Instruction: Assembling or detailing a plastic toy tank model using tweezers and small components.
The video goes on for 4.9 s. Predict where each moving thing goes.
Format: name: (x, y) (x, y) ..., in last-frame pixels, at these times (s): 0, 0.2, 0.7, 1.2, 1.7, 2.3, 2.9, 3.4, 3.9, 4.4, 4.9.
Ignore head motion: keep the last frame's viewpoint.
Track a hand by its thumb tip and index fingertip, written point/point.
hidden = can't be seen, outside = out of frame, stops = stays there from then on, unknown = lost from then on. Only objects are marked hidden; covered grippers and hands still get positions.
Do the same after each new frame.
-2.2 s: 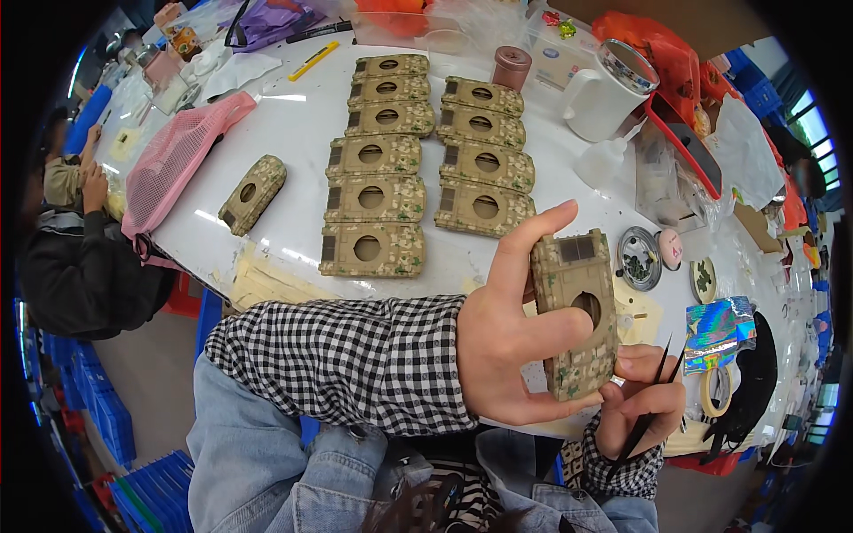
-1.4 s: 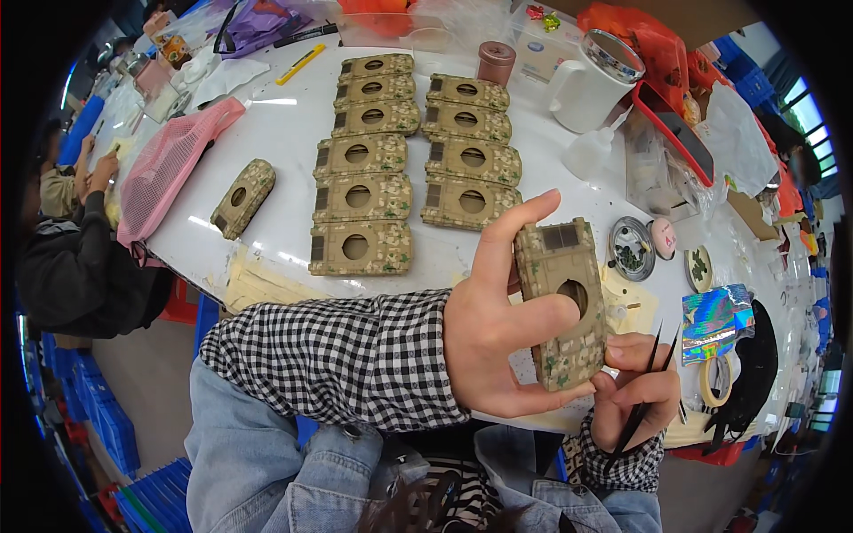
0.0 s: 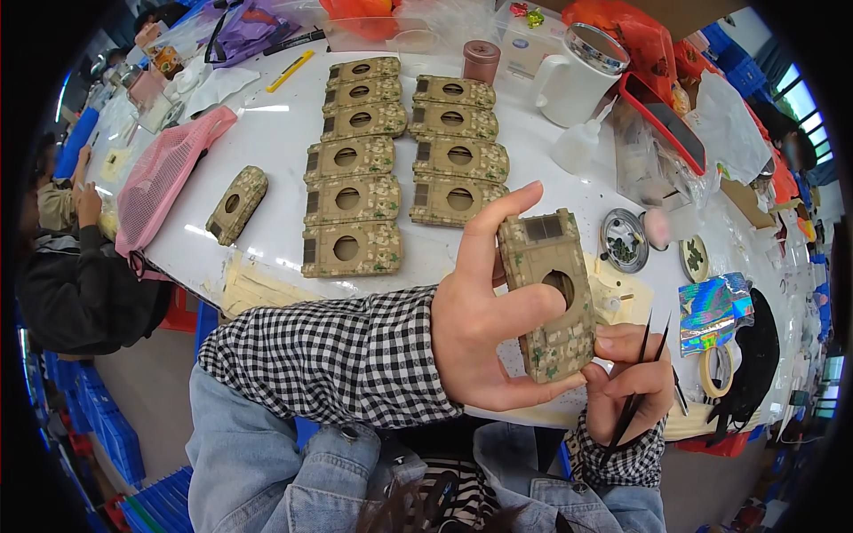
camouflage toy tank hull: (548, 294) (547, 295) (540, 279) (539, 277) (539, 277) (539, 276) (544, 272) (543, 271) (544, 279) (575, 293) (550, 295)
black tweezers: (634, 392) (634, 392) (627, 378) (623, 379) (623, 381) (625, 382) (630, 383) (629, 385) (625, 382) (626, 376) (615, 373)
left hand: (563, 364)/(555, 310) (561, 367)/(555, 309) (558, 351)/(557, 293) (553, 351)/(549, 287) (557, 352)/(552, 290) (552, 348)/(557, 284) (557, 347)/(558, 280) (557, 346)/(554, 279) (560, 348)/(564, 275) (559, 363)/(580, 258) (563, 375)/(546, 179)
right hand: (577, 365)/(609, 378) (577, 364)/(609, 377) (575, 354)/(602, 364) (573, 354)/(598, 361) (571, 357)/(598, 364) (573, 356)/(599, 363) (580, 361)/(604, 360) (574, 365)/(603, 359) (544, 386)/(602, 358) (551, 374)/(609, 351) (545, 371)/(599, 344)

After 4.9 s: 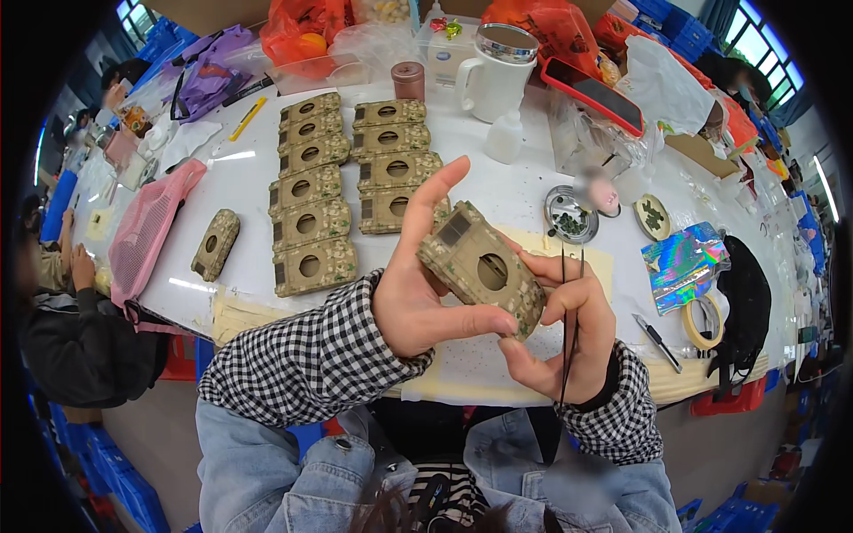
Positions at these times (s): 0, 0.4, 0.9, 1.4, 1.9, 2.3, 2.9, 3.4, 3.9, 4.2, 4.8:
camouflage toy tank hull: (484, 270) (455, 294) (453, 299) (448, 228) (472, 253) (474, 253) (483, 261) (505, 259) (506, 244) (502, 237) (501, 244)
black tweezers: (569, 333) (559, 342) (553, 336) (605, 314) (571, 318) (568, 318) (581, 309) (595, 301) stops
left hand: (508, 339)/(464, 170) (500, 318)/(446, 212) (464, 286)/(459, 280) (478, 256)/(427, 160) (435, 210)/(477, 201) (440, 213)/(472, 204) (456, 222)/(481, 239) (449, 210)/(511, 260) (441, 207)/(523, 283) (434, 205)/(520, 265) (496, 295)/(478, 202)
right hand: (500, 344)/(545, 308) (498, 331)/(539, 322) (506, 319)/(527, 318) (544, 293)/(583, 285) (502, 310)/(550, 296) (508, 304)/(548, 295) (524, 287)/(566, 278) (539, 275)/(577, 269) (544, 270)/(567, 259) (541, 270)/(563, 250) (535, 275)/(554, 245)

